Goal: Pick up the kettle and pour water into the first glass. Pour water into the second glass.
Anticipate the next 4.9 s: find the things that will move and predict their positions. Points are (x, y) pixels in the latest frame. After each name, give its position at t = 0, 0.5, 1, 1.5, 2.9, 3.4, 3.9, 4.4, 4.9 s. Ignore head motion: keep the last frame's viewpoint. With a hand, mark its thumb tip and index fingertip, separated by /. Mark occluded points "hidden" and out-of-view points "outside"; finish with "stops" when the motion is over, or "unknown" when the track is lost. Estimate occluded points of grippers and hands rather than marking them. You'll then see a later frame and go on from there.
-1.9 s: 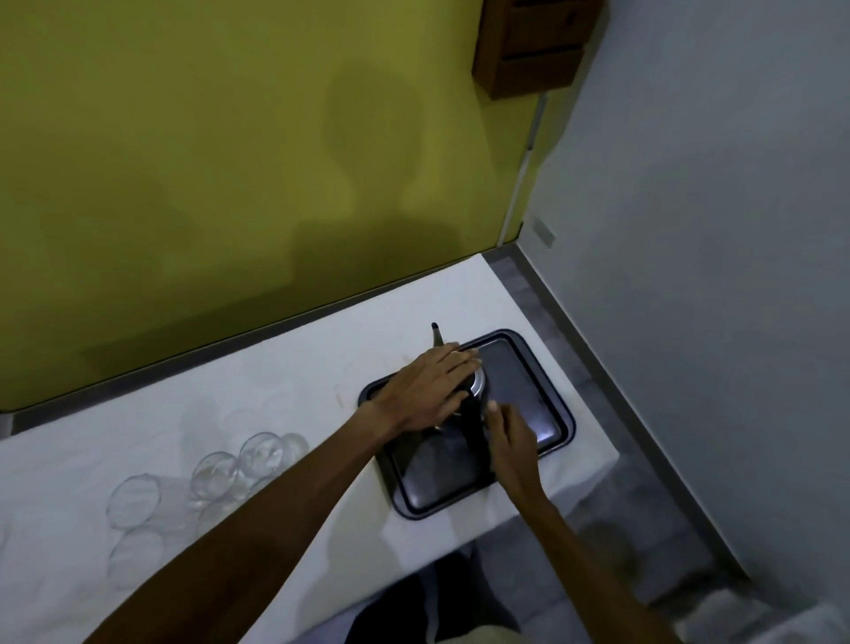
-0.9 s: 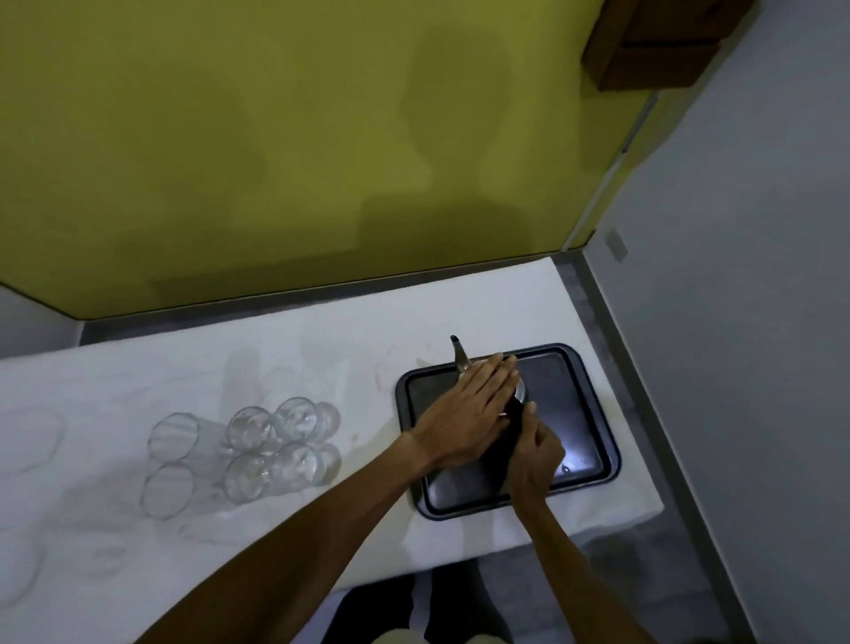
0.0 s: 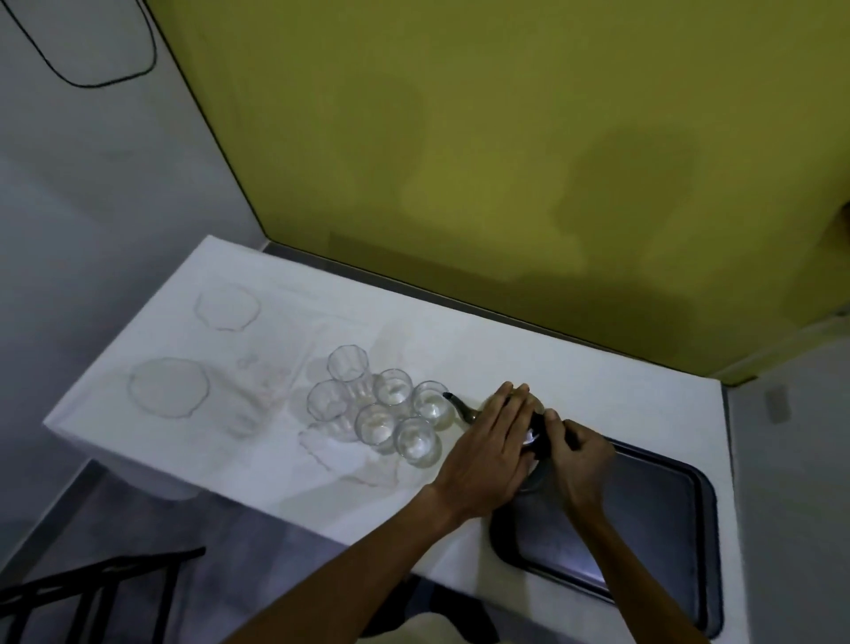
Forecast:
steel kettle with black handle: (521, 434) (520, 437) (525, 441) (536, 442) (516, 449) (505, 473) (512, 472) stops
left hand: (531, 445)/(529, 403) (516, 445)/(509, 391) (512, 446)/(510, 392) (530, 450)/(525, 389) (522, 459)/(525, 405) (499, 492)/(495, 431) (504, 497)/(492, 432) stops
right hand: (548, 411)/(546, 446) (538, 403)/(554, 447) (537, 409)/(558, 449) (553, 408)/(574, 451) (550, 422)/(546, 461) (527, 439)/(542, 480) (526, 442)/(550, 479) (527, 441)/(549, 477) (519, 437)/(549, 477)

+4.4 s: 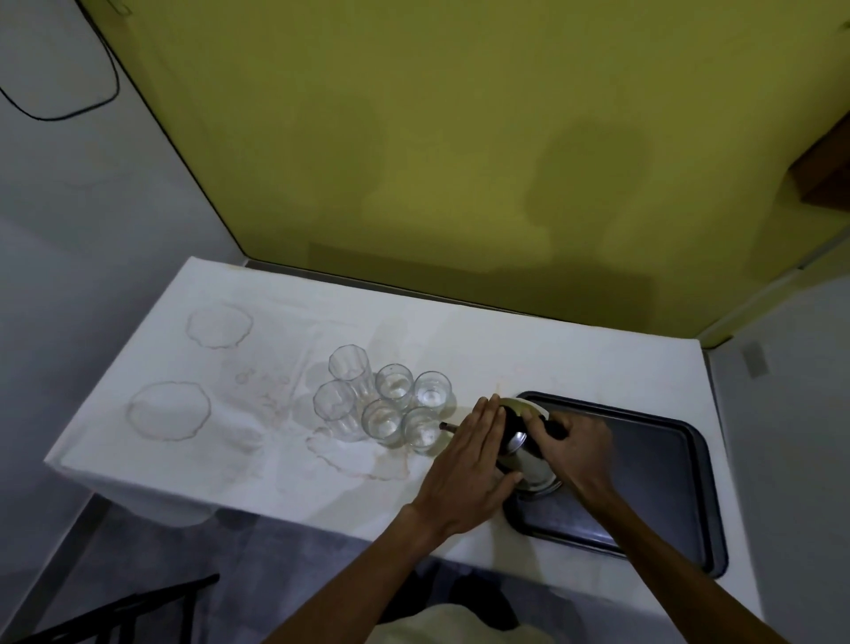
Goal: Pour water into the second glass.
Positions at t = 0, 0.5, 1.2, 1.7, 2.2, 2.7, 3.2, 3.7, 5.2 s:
steel kettle with black handle: (523, 446) (526, 445) (528, 442) (522, 452) (509, 437) (486, 428) stops
left hand: (517, 467)/(498, 407) (521, 467)/(496, 404) (524, 466)/(497, 402) (527, 471)/(510, 406) (529, 460)/(514, 395) (502, 451)/(462, 385) (493, 453)/(456, 384) (494, 449)/(456, 383) (495, 439)/(458, 379)
right hand: (530, 412)/(555, 445) (523, 409)/(555, 443) (522, 407)/(558, 442) (537, 416)/(558, 456) (535, 401)/(539, 442) (492, 391)/(521, 428) stops

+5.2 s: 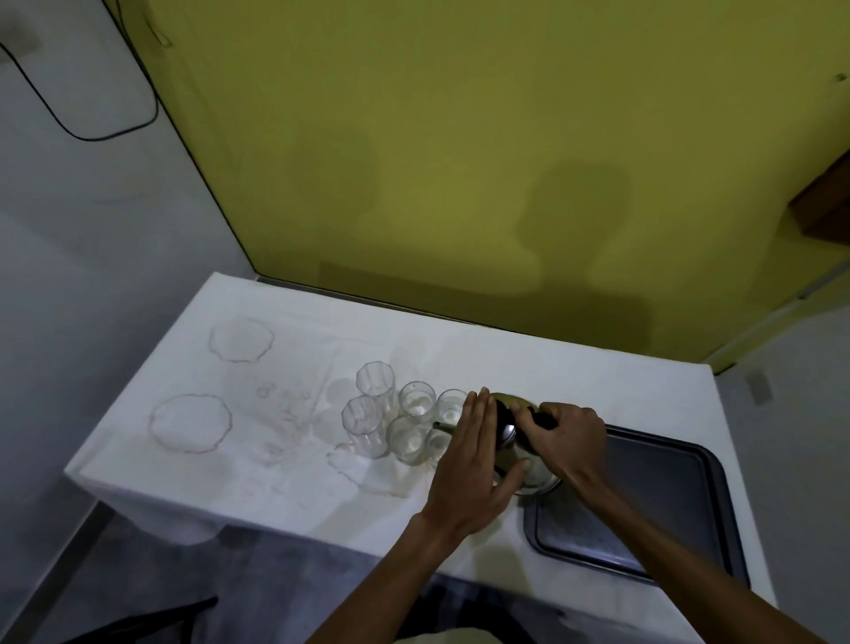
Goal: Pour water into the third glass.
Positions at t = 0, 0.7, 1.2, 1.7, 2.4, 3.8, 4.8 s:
steel kettle with black handle: (519, 444) (520, 432) (523, 409) (518, 411) (520, 413) (527, 409) (498, 396)
left hand: (526, 455)/(489, 396) (550, 441)/(523, 384) (534, 409)/(506, 359) (519, 413)/(490, 358) (519, 419)/(489, 363) (518, 415)/(490, 359) (523, 391)/(493, 341)
right hand: (519, 404)/(551, 443) (546, 397)/(548, 435) (533, 365)/(551, 410) (516, 362)/(540, 403) (517, 368)/(549, 405) (518, 363)/(551, 398) (521, 347)/(538, 389)

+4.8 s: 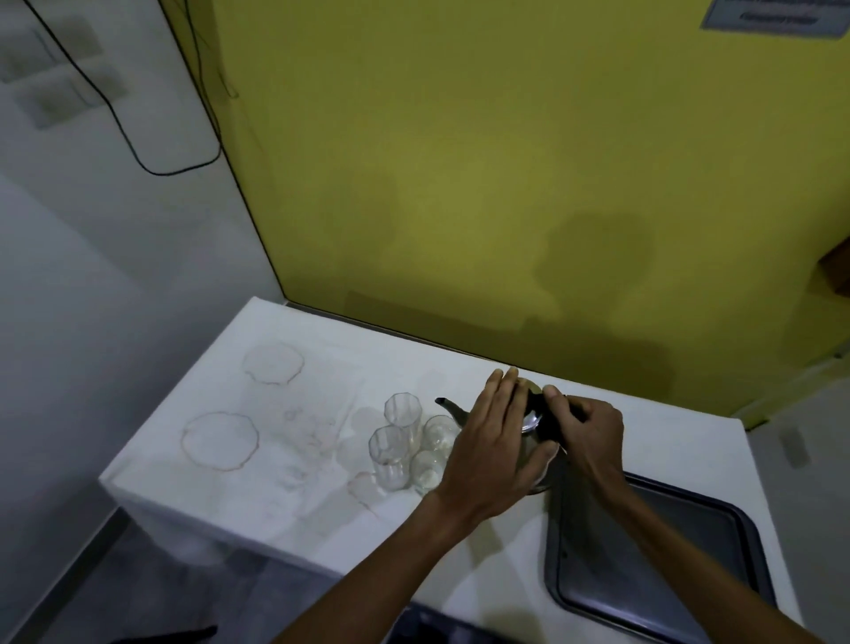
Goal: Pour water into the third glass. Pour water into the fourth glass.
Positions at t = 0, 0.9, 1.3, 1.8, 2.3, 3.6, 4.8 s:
steel kettle with black handle: (526, 436) (486, 431) (487, 430) (489, 429) (489, 428) (503, 421) (503, 422)
left hand: (552, 433)/(522, 381) (481, 443)/(442, 393) (481, 445)/(440, 394) (479, 437)/(440, 388) (477, 432)/(436, 385) (490, 424)/(449, 376) (485, 427)/(446, 377)
right hand: (550, 388)/(565, 432) (465, 389)/(514, 412) (463, 389)/(514, 411) (460, 384)/(516, 401) (453, 376)/(509, 399) (467, 364)/(524, 389) (461, 364)/(518, 389)

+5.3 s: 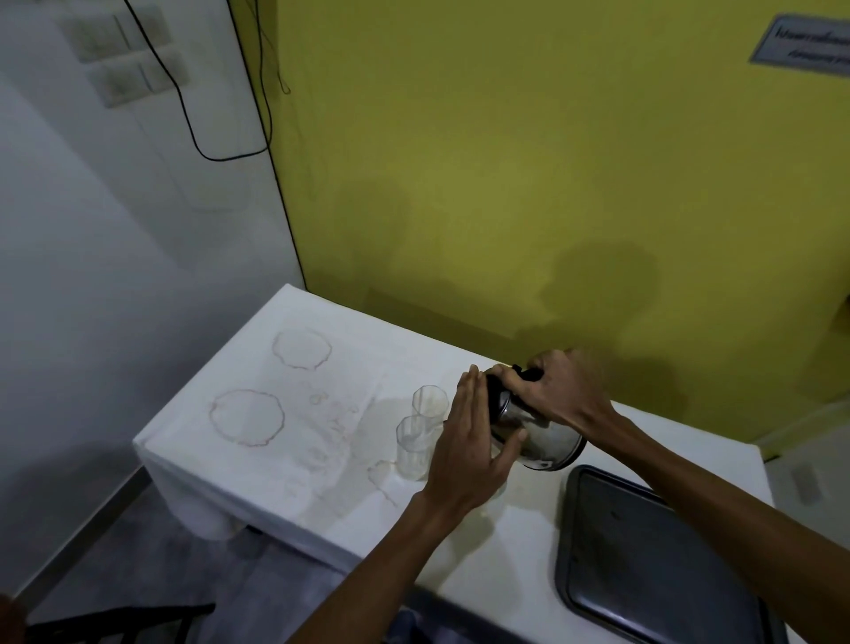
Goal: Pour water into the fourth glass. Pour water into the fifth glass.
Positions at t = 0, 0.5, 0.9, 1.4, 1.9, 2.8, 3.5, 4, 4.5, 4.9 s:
steel kettle with black handle: (534, 421) (534, 434) (523, 443) (529, 405) (514, 396) (523, 378) (520, 365) (516, 366) (519, 360) (520, 356)
left hand: (520, 424)/(481, 374) (531, 434)/(496, 380) (545, 438)/(524, 386) (525, 400)/(492, 351) (508, 399)/(464, 354) (520, 387)/(469, 346) (523, 378)/(465, 341) (517, 376)/(460, 340) (522, 369)/(463, 335) (525, 365)/(465, 333)
right hand: (500, 363)/(552, 393) (519, 377)/(567, 414) (547, 395)/(560, 442) (512, 351)/(554, 385) (480, 348)/(526, 370) (485, 340)/(535, 350) (479, 333)/(532, 334) (473, 331)/(525, 336) (476, 327)/(530, 329) (478, 324)/(531, 326)

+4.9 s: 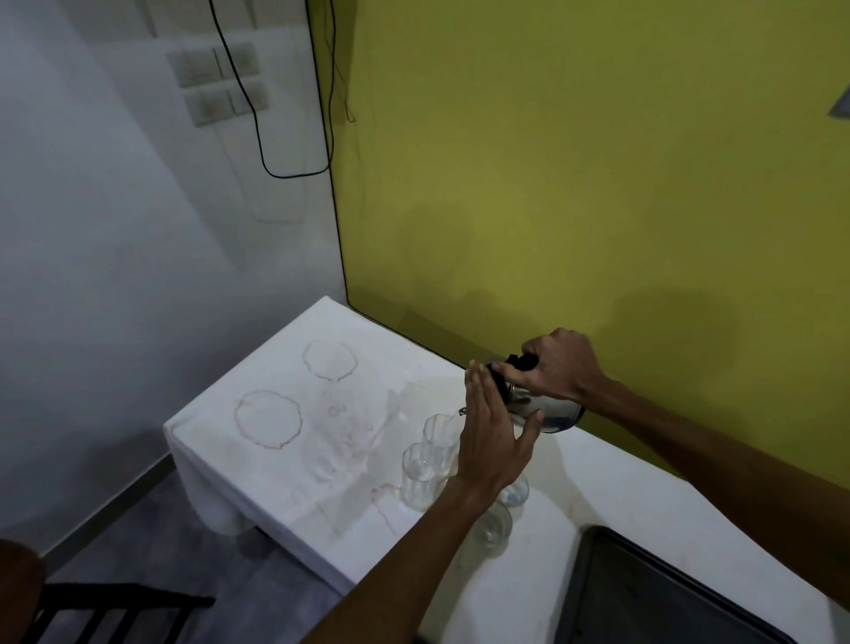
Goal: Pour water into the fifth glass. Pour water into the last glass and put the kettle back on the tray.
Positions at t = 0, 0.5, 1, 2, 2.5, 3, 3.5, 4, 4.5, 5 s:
steel kettle with black handle: (537, 398) (538, 387) (539, 386) (527, 385) (519, 385) (514, 387) (508, 396) (540, 434) (718, 585) outside
left hand: (539, 409)/(483, 366) (544, 398)/(484, 358) (543, 398)/(483, 358) (533, 405)/(472, 367) (527, 406)/(464, 371) (523, 409)/(459, 373) (516, 416)/(452, 378) (569, 419)/(539, 375) (750, 593)/(768, 551) outside/(776, 629)
right hand: (497, 358)/(552, 368) (499, 347)/(553, 355) (499, 348)/(553, 353) (484, 356)/(540, 356) (474, 360)/(531, 356) (469, 364)/(525, 359) (467, 371)/(523, 369) (564, 381)/(579, 428) (737, 634)/(714, 612) outside

